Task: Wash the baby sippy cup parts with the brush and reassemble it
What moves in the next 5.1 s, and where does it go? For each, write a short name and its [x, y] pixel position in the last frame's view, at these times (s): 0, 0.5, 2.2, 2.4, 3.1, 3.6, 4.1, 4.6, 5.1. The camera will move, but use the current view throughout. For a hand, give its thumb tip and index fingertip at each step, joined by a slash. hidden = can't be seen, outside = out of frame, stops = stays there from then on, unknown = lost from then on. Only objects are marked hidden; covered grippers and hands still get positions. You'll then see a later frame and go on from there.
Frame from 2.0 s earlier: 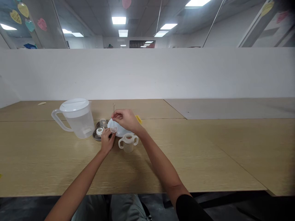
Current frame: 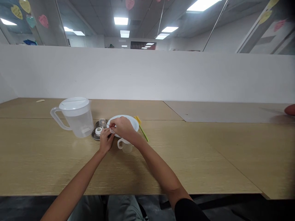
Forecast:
right hand: [113, 127]/[110, 129] [114, 128]/[111, 129] [108, 129]/[106, 131] [109, 129]/[107, 130] [112, 118]/[115, 121] [127, 107]/[129, 112] [133, 113]/[132, 115] [117, 131]/[114, 128] [114, 135]/[111, 127]

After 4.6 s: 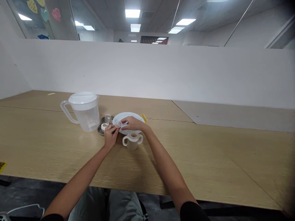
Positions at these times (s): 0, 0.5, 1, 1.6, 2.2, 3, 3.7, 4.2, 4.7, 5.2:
clear straw with round valve top: [118, 125] [118, 125] [122, 121] [129, 113] [137, 103] [134, 116] [134, 116] [134, 116] [133, 123] [133, 136]
left hand: [119, 128]/[120, 128] [119, 128]/[121, 128] [119, 128]/[119, 124] [108, 126]/[109, 123] [108, 127]/[107, 122] [108, 127]/[108, 124] [106, 125]/[108, 124] [106, 126]/[109, 124] [107, 126]/[109, 125] [108, 125]/[110, 122]
right hand: [122, 127]/[119, 124] [120, 131]/[116, 123] [120, 124]/[119, 123] [129, 129]/[128, 128] [135, 107]/[134, 108] [132, 120]/[132, 121] [133, 120]/[133, 120] [133, 120]/[133, 120] [133, 126]/[132, 126] [134, 125]/[130, 122]

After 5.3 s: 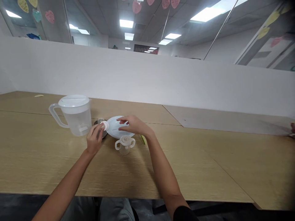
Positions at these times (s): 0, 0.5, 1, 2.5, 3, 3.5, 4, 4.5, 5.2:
white collar lid with spout: [105, 126] [114, 133] [117, 131] [128, 137] [127, 138] stops
left hand: [102, 129]/[103, 124] [107, 137]/[110, 134] [108, 137]/[111, 135] [126, 148]/[123, 134] [125, 147]/[122, 136] [125, 148]/[122, 134] [126, 148]/[120, 131] [105, 129]/[104, 128] [109, 134]/[103, 123]
right hand: [122, 129]/[118, 122] [113, 140]/[112, 135] [116, 139]/[116, 130] [129, 134]/[124, 133] [123, 129]/[126, 128] [123, 133]/[124, 126] [122, 135]/[123, 130] [118, 136]/[126, 130] [123, 129]/[129, 127]

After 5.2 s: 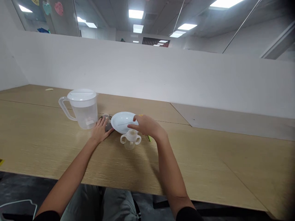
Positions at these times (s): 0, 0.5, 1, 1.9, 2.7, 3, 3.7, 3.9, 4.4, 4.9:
clear dome cap: [106, 119] [106, 119] [107, 120] [110, 117] [134, 122] [132, 130] stops
left hand: [114, 129]/[108, 118] [115, 129]/[109, 121] [115, 128]/[109, 118] [110, 124]/[109, 114] [131, 143]/[127, 124] [131, 142]/[126, 123] [131, 142]/[129, 132] [131, 142]/[129, 132] [130, 142]/[129, 131] [129, 143]/[129, 125]
right hand: [129, 125]/[134, 123] [131, 123]/[135, 121] [132, 123]/[135, 121] [126, 126]/[123, 114] [135, 129]/[131, 118] [135, 137]/[131, 125] [135, 136]/[128, 130] [135, 137]/[128, 129] [134, 139]/[127, 128] [132, 135]/[131, 130]

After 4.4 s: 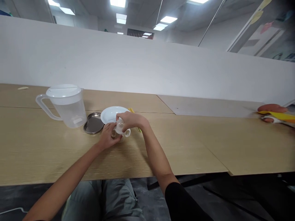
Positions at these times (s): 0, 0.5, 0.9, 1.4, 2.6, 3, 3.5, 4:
white collar lid with spout: [120, 130] [120, 130] [120, 130] [120, 130] [121, 127] [121, 126] [125, 116] [126, 106]
clear dome cap: [120, 125] [120, 123] [121, 118] [123, 115] hidden hidden hidden hidden
left hand: [121, 135]/[119, 124] [120, 136]/[118, 119] [121, 135]/[118, 120] [120, 135]/[118, 121] [119, 136]/[119, 126] [119, 135]/[119, 125] [119, 135]/[118, 123] [111, 126]/[112, 118]
right hand: [124, 132]/[117, 122] [122, 128]/[121, 123] [123, 125]/[119, 117] [119, 115]/[122, 113] [118, 126]/[118, 122] [124, 120]/[120, 122] [127, 111]/[123, 112] [128, 103]/[125, 102]

